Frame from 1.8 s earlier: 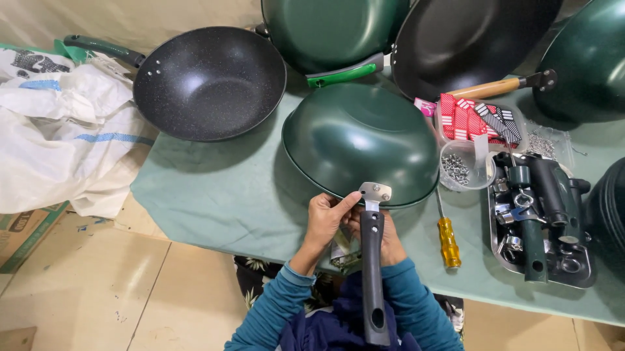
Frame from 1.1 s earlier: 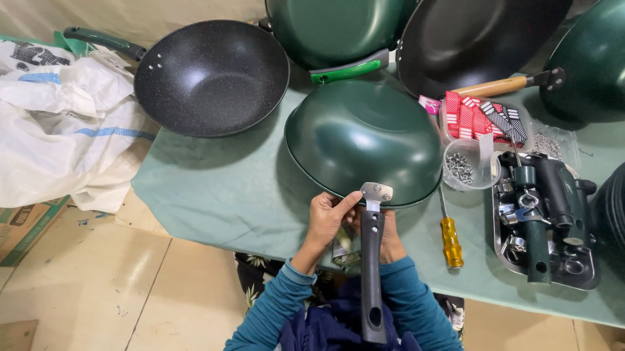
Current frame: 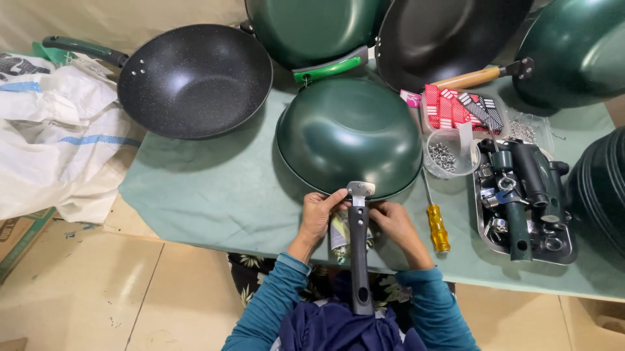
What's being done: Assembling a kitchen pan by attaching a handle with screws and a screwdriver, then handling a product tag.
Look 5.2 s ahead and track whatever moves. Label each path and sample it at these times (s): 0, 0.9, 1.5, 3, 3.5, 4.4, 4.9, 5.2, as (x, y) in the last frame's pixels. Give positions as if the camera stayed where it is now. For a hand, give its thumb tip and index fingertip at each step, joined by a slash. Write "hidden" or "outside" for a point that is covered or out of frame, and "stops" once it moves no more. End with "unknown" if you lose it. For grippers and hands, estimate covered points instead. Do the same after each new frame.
left hand: (348, 192)/(347, 198) (343, 192)/(343, 194) (342, 190)/(344, 193) (340, 192)/(339, 184) (339, 193)/(337, 186) (340, 197)/(336, 191) (337, 196)/(335, 190) (334, 199)/(332, 192)
right hand: (365, 214)/(367, 222) (352, 186)/(343, 187) (350, 189)/(342, 191) (337, 192)/(336, 190) (346, 192)/(333, 189) (343, 193)/(340, 191) (350, 205)/(344, 195) (351, 205)/(350, 200)

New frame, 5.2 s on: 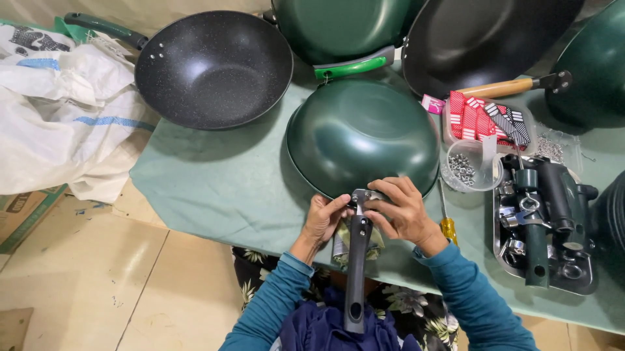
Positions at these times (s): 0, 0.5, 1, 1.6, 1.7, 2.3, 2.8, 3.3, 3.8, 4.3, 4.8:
green wok with dark speckled interior and long handle: (362, 140) (361, 140) (363, 141) (361, 144) (361, 146) (365, 153) (367, 154) (360, 152) (367, 157) stops
folded green patterned cloth: (345, 245) (345, 245) (345, 245) (345, 245) (345, 245) (345, 245) (383, 244) (429, 244) (451, 231) (459, 237) (492, 233)
yellow-handled screwdriver: (448, 227) (448, 227) (448, 227) (448, 227) (448, 227) (448, 227) (448, 227) (448, 227) (460, 234) (473, 240) (485, 247)
left hand: (347, 201)/(346, 194) (343, 199)/(344, 193) (345, 199)/(346, 195) (343, 195)/(343, 194) (343, 197)/(343, 196) (344, 219)/(328, 200) (368, 261)/(367, 223) (347, 255)/(353, 227) (431, 293)/(440, 253) (411, 263)/(430, 237) (464, 267)/(480, 253)
right hand: (368, 212)/(367, 206) (366, 214)/(370, 211) (363, 201)/(357, 200) (353, 202)/(356, 205) (359, 205)/(356, 207) (379, 234)/(382, 225) (376, 242)/(373, 228) (455, 247)/(454, 231) (452, 243)/(454, 232) (447, 265)/(460, 246) (476, 275)/(487, 260)

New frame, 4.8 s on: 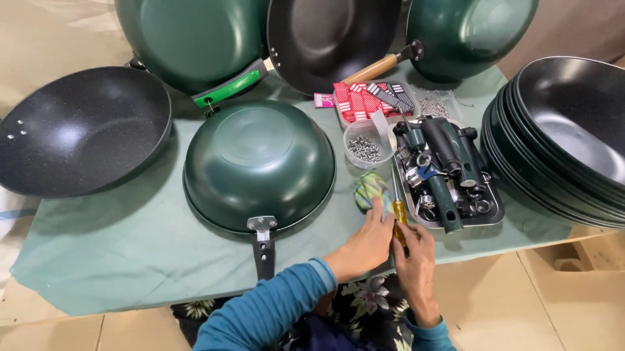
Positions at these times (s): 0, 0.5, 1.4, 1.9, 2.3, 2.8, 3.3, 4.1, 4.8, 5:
green wok with dark speckled interior and long handle: (260, 166) (260, 166) (242, 172) (251, 202) (291, 221) (280, 180) (274, 174) (278, 191) stops
folded green patterned cloth: (372, 195) (367, 198) (365, 213) stops
left hand: (380, 236)/(390, 218) (313, 238)/(327, 222) (227, 225)/(230, 203) (189, 255)/(198, 228) (164, 276)/(172, 241) (159, 248)/(157, 213) (193, 216)/(197, 231) (203, 208)/(209, 214) (305, 283)/(317, 286) (362, 266)/(374, 261)
right hand: (397, 239)/(400, 223) (371, 234)/(372, 218) (305, 211)/(286, 195) (338, 197)/(328, 174) (370, 177)/(377, 149) (355, 169)/(361, 178) (360, 153)/(366, 154) (357, 168)/(357, 144) (413, 213)/(412, 200) (404, 237)/(405, 221)

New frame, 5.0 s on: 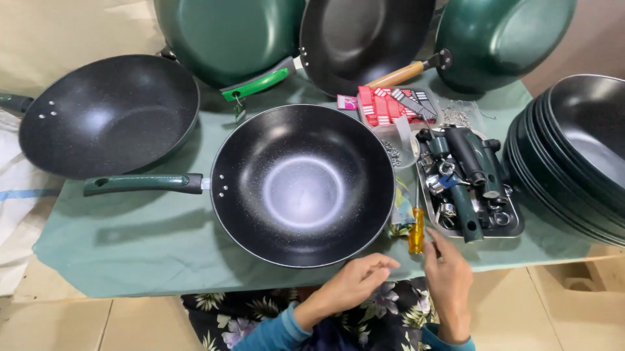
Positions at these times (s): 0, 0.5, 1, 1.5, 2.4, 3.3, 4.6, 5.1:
green wok with dark speckled interior and long handle: (303, 185) (303, 185) (303, 185) (303, 185) (318, 180) stops
yellow-handled screwdriver: (417, 220) (419, 233) (474, 285) (414, 242) (285, 157) (286, 163) stops
left hand: (387, 270)/(399, 266) (426, 235)/(428, 220) (436, 249)/(438, 230) (344, 230)/(358, 218) (221, 179)/(220, 168) (229, 179)/(225, 177) stops
right hand: (427, 244)/(428, 229) (418, 249)/(421, 231) (510, 318)/(506, 288) (457, 264)/(445, 242) (308, 156)/(301, 147) (309, 163)/(302, 151) (316, 158)/(312, 142) (319, 150)/(318, 148)

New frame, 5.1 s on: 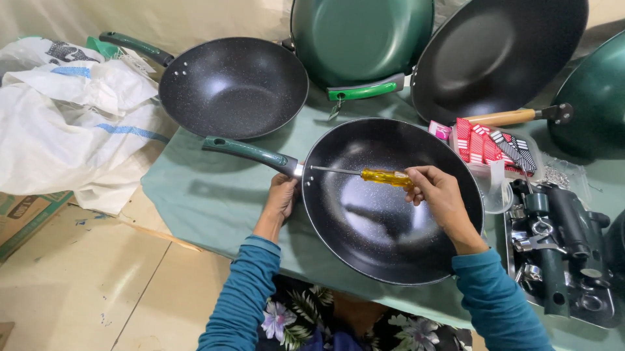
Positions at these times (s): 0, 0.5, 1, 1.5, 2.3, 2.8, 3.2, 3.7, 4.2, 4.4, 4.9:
right hand: (411, 172)/(407, 170) (409, 182)/(407, 170) (406, 185)/(406, 171) (404, 191)/(406, 176) (406, 188)/(407, 173) (409, 186)/(408, 174) (407, 186)/(408, 174) (409, 189)/(408, 177) (413, 181)/(410, 175) (412, 185)/(412, 175) (411, 187)/(411, 174)

